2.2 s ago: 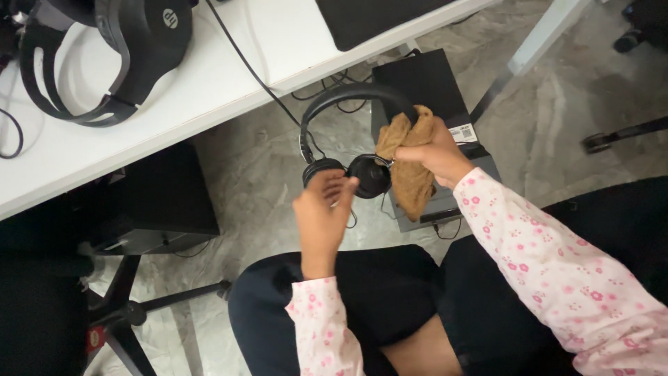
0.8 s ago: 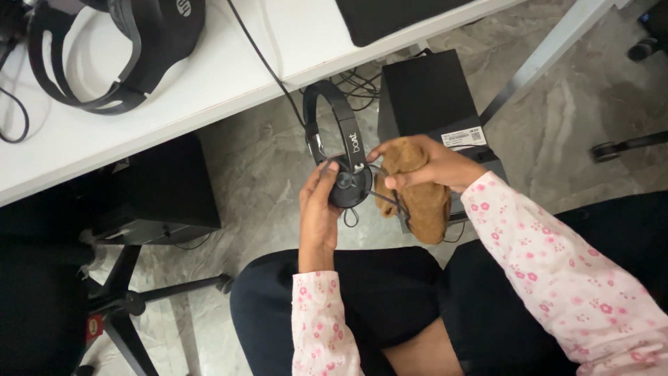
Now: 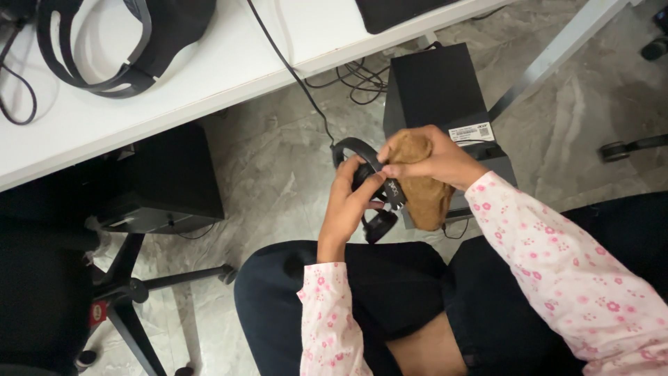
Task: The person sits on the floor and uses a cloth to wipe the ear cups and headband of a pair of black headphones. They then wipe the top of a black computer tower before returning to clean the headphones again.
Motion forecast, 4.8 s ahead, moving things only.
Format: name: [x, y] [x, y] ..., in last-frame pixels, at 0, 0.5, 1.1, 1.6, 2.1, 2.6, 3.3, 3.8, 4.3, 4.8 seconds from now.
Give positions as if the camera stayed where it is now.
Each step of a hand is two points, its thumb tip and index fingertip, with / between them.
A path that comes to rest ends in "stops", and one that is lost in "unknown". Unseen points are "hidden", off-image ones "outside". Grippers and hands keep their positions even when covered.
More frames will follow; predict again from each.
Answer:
black boAt wired headphones: [372, 186] [367, 167] [397, 150] [386, 147] [379, 179] [357, 185] [359, 165] [369, 173] [366, 182] [374, 179]
brown cleaning cloth: [420, 182] [413, 177] [425, 169] [413, 178] [420, 177] [435, 212] [434, 149] [388, 166] [392, 149] [389, 141]
left hand: [379, 174]/[378, 162] [371, 171]/[372, 151] [378, 179]/[381, 164] [397, 196]/[377, 170] [372, 190]/[380, 168] [336, 149]/[347, 158] [341, 162]/[333, 159] [354, 170]/[344, 161] [361, 165]/[351, 163] [396, 186]/[373, 175]
right hand: [386, 174]/[384, 162] [375, 192]/[381, 147] [411, 130]/[414, 121] [384, 157]/[387, 147] [398, 140]/[394, 134] [392, 214]/[377, 189] [448, 92]/[439, 91] [380, 172]/[365, 154] [377, 175]/[379, 129] [389, 169]/[376, 137]

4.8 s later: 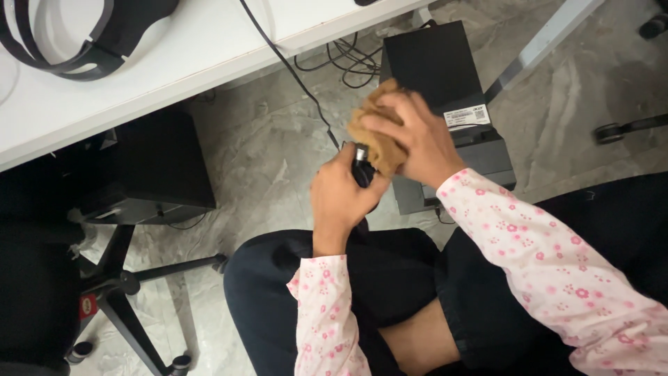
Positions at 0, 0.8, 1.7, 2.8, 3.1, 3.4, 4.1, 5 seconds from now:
black boAt wired headphones: [362, 167] [373, 149] [347, 158] outside outside outside outside outside
brown cleaning cloth: [378, 127] [399, 108] [392, 140] [429, 86] [432, 83] [450, 77] [501, 116] [406, 156]
left hand: [385, 173]/[361, 163] [370, 184]/[358, 170] [348, 153]/[336, 167] outside outside outside/[37, 1] [440, 186]/[442, 145] [430, 213]/[421, 195]
right hand: [379, 156]/[363, 123] [386, 131]/[401, 98] [375, 157]/[375, 119] [452, 64]/[433, 56] [456, 62]/[436, 55] [479, 55]/[459, 48] [474, 121]/[507, 100] [405, 182]/[414, 149]

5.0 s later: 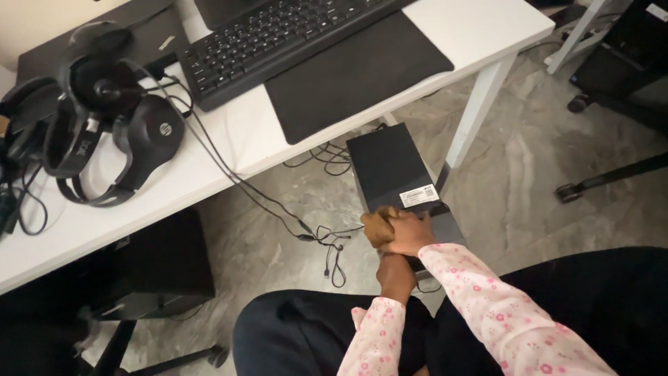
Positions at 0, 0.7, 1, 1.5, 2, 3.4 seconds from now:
brown cleaning cloth: [380, 225] [402, 218] [387, 222] [428, 184] [414, 167] [391, 171]
left hand: [411, 276]/[401, 258] [391, 264]/[379, 246] [394, 264]/[380, 247] [419, 261]/[408, 238] [418, 249]/[413, 233] [431, 244]/[409, 234]
right hand: [381, 249]/[387, 217] [403, 242]/[410, 206] [391, 244]/[398, 213] [432, 180]/[441, 161] [409, 191]/[405, 179] [390, 201]/[384, 185]

